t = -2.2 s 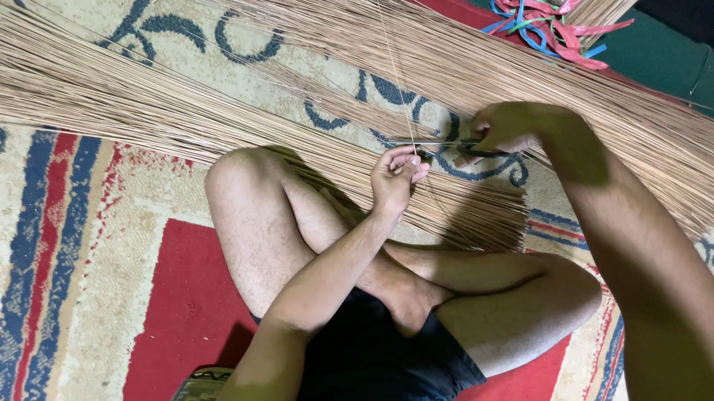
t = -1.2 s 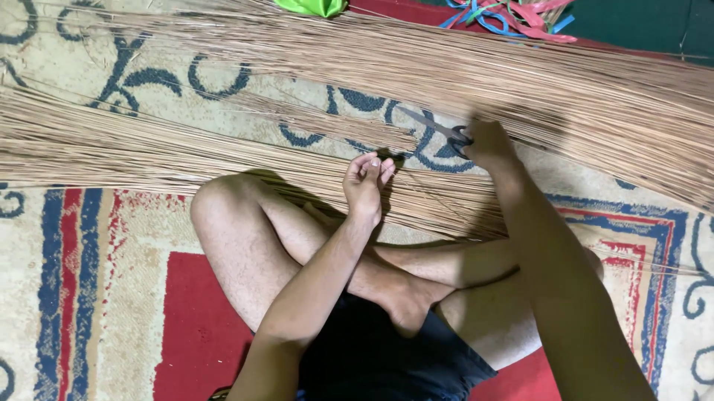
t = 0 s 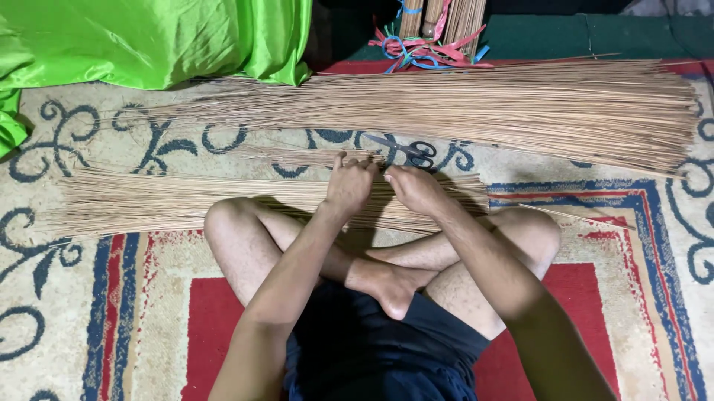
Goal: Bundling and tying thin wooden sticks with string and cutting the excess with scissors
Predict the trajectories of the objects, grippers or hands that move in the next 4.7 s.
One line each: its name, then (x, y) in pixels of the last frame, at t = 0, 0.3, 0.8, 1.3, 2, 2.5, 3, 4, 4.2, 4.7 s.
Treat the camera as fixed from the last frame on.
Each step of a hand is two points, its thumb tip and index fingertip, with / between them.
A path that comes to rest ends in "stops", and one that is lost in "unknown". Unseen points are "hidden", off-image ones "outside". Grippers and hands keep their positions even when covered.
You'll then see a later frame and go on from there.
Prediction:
long thin wooden stick: (457, 192) (414, 175) (380, 177) (356, 181) (358, 185) hidden hidden hidden hidden hidden
left hand: (363, 181)/(373, 175) (323, 177)/(325, 168) (370, 189)/(376, 185) (302, 191)/(306, 184) (316, 198)/(317, 194) (319, 200)/(314, 195) (320, 201)/(316, 190) (327, 188)/(320, 177) stops
right hand: (389, 182)/(388, 182) (430, 185)/(429, 185) (386, 189)/(384, 188) (418, 195)/(413, 191) (407, 199)/(404, 197) (405, 200)/(402, 199) (404, 202)/(406, 198) (473, 168)/(475, 168) (465, 171)/(470, 168) (453, 167)/(459, 159)

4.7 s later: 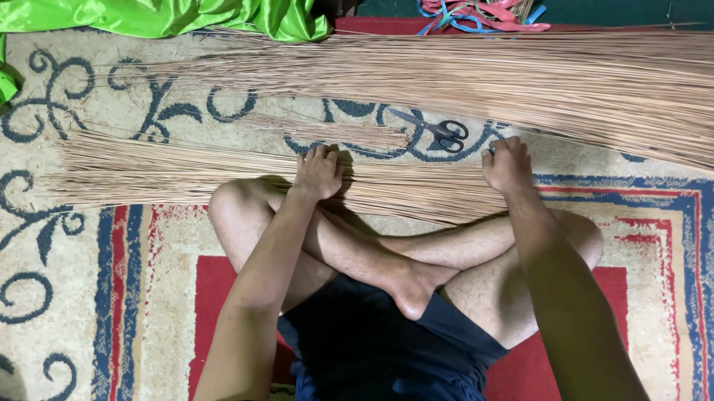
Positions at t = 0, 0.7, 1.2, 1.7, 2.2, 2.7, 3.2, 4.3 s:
long thin wooden stick: hidden hidden hidden (379, 93) (418, 148) (413, 159) (405, 165) (409, 170)
left hand: (342, 167)/(335, 155) (331, 101)/(331, 97) (343, 98)/(345, 96) (348, 124)/(346, 93) (332, 154)/(336, 152) (390, 173)/(394, 170) (329, 164)/(326, 163) (386, 178)/(388, 177)
right hand: (486, 155)/(493, 146) (398, 120)/(401, 110) (396, 123)/(399, 114) (394, 114)/(396, 101) (432, 155)/(433, 154) (406, 168)/(410, 167) (463, 175)/(464, 172) (470, 185)/(464, 180)

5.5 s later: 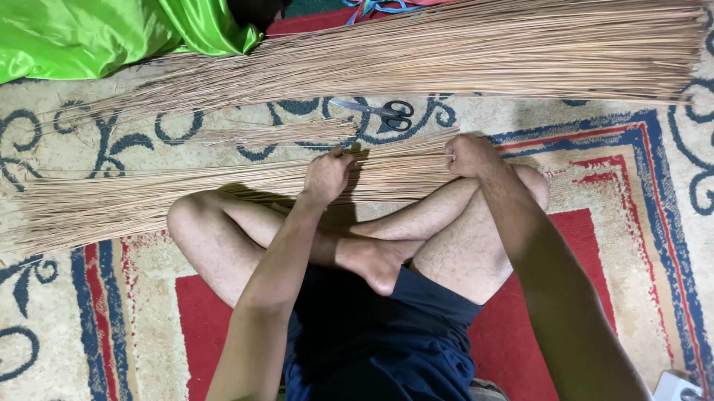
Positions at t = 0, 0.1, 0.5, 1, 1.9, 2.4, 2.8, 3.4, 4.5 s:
long thin wooden stick: (363, 159) (363, 159) (364, 159) (358, 158) (348, 154) (350, 151) (353, 151) (353, 144) (374, 149)
left hand: (351, 166)/(351, 165) (352, 166)/(351, 166) (354, 167)/(352, 167) (345, 165)/(345, 165) (337, 157)/(341, 159) (341, 156)/(343, 158) (344, 155)/(347, 158) (344, 147)/(346, 151) (337, 159)/(337, 163)
right hand: (452, 162)/(446, 161) (451, 162)/(445, 162) (449, 163)/(447, 162) (463, 153)/(456, 140) (459, 119)/(491, 99) (463, 121)/(494, 101) (467, 119)/(497, 103) (467, 125)/(501, 103) (401, 156)/(399, 154)

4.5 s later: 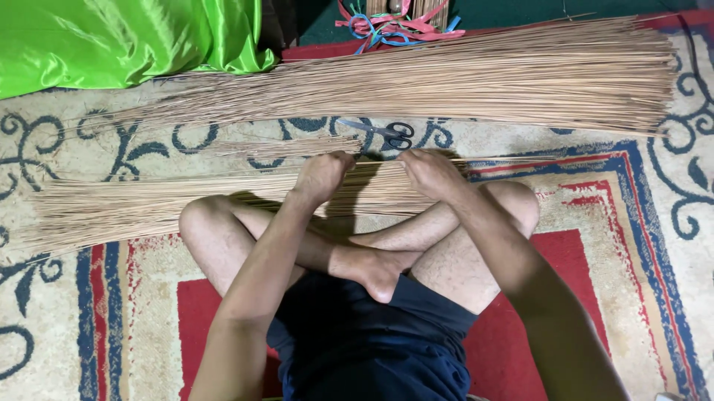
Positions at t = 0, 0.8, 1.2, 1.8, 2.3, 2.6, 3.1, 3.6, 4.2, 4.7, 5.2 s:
black-handled scissors: (384, 131) (384, 131) (384, 131) (384, 131) (384, 131) (384, 131) (384, 131) (384, 131) (378, 128) (379, 132) (364, 134)
long thin wooden stick: (379, 160) (392, 167) (437, 162) (449, 166) (452, 178) (447, 173) (436, 173) (433, 169) (438, 169) (423, 169) (400, 172)
left hand: (345, 168)/(345, 173) (353, 175)/(359, 174) (323, 176)/(329, 173) (331, 174)/(336, 175) (341, 183)/(347, 183) (323, 180)/(329, 180) (316, 174)/(314, 177) (334, 171)/(323, 157) (320, 167)/(323, 157) (327, 164)/(328, 152) (334, 165)/(327, 160)
right hand: (404, 168)/(403, 166) (382, 177)/(381, 177) (425, 170)/(426, 170) (431, 171)/(428, 171) (373, 184)/(369, 186) (378, 180)/(376, 180) (352, 173)/(349, 176) (358, 156)/(355, 167) (382, 138)/(386, 139) (398, 151)/(406, 139) (374, 146)/(379, 138)

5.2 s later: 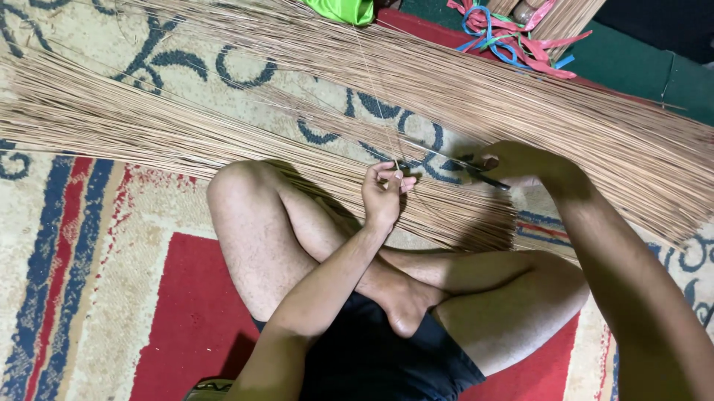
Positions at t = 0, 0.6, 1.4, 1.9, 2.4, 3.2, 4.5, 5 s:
black-handled scissors: (457, 163) (441, 164) (440, 162) (439, 162) (438, 162) (449, 140) (458, 154) (458, 154)
long thin wooden stick: (469, 212) (463, 205) (459, 203) (459, 203) (458, 204) (472, 215) (510, 224) (427, 187)
short thin stick tip: (376, 100) (392, 91) (390, 88) (389, 89) (386, 89) (363, 132) stops
left hand: (398, 173)/(392, 164) (401, 175)/(399, 165) (399, 175)/(399, 165) (400, 176)/(399, 164) (399, 176)/(398, 165) (390, 175)/(390, 166) (405, 197)/(429, 167) (340, 169)/(341, 161)
right hand: (466, 183)/(468, 171) (449, 184)/(473, 173) (445, 181)/(472, 170) (443, 180)/(471, 168) (442, 181)/(469, 169) (468, 167)/(471, 153) (437, 194)/(433, 195) (485, 217)/(483, 218)

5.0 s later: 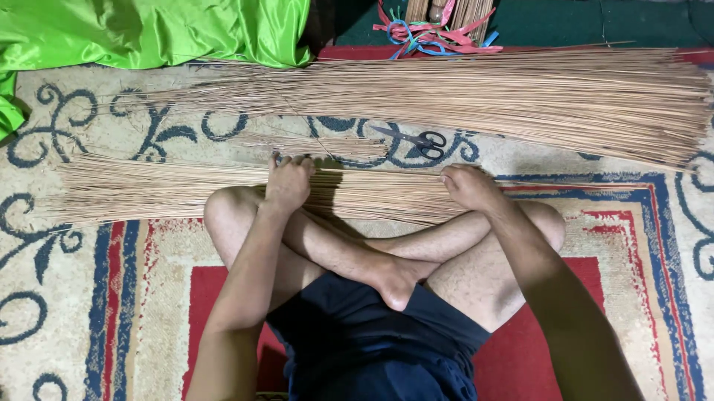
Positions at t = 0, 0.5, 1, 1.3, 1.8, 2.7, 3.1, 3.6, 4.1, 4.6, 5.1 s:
short thin stick tip: (316, 138) (316, 138) (316, 138) (316, 138) (316, 138) (317, 141) (316, 142) (347, 134) hidden hidden hidden
long thin wooden stick: hidden hidden hidden hidden hidden hidden hidden hidden (354, 112) (361, 114) (374, 114)
left hand: (308, 176)/(308, 170) (353, 183)/(358, 181) (336, 189)/(341, 185) (336, 192)/(342, 187) (339, 190)/(337, 187) (325, 184)/(325, 179) (328, 180)/(328, 175) (331, 148)/(331, 148) (307, 116)/(307, 114) (330, 127)/(327, 124) (349, 128)/(348, 128)
right hand: (445, 182)/(446, 185) (406, 185)/(404, 186) (419, 192)/(417, 189) (419, 194)/(417, 193) (416, 195)/(414, 193) (335, 165)/(342, 163) (344, 165)/(346, 164) (378, 136)/(381, 133) (385, 115)/(386, 105) (386, 113)/(387, 113) (390, 110)/(391, 108)

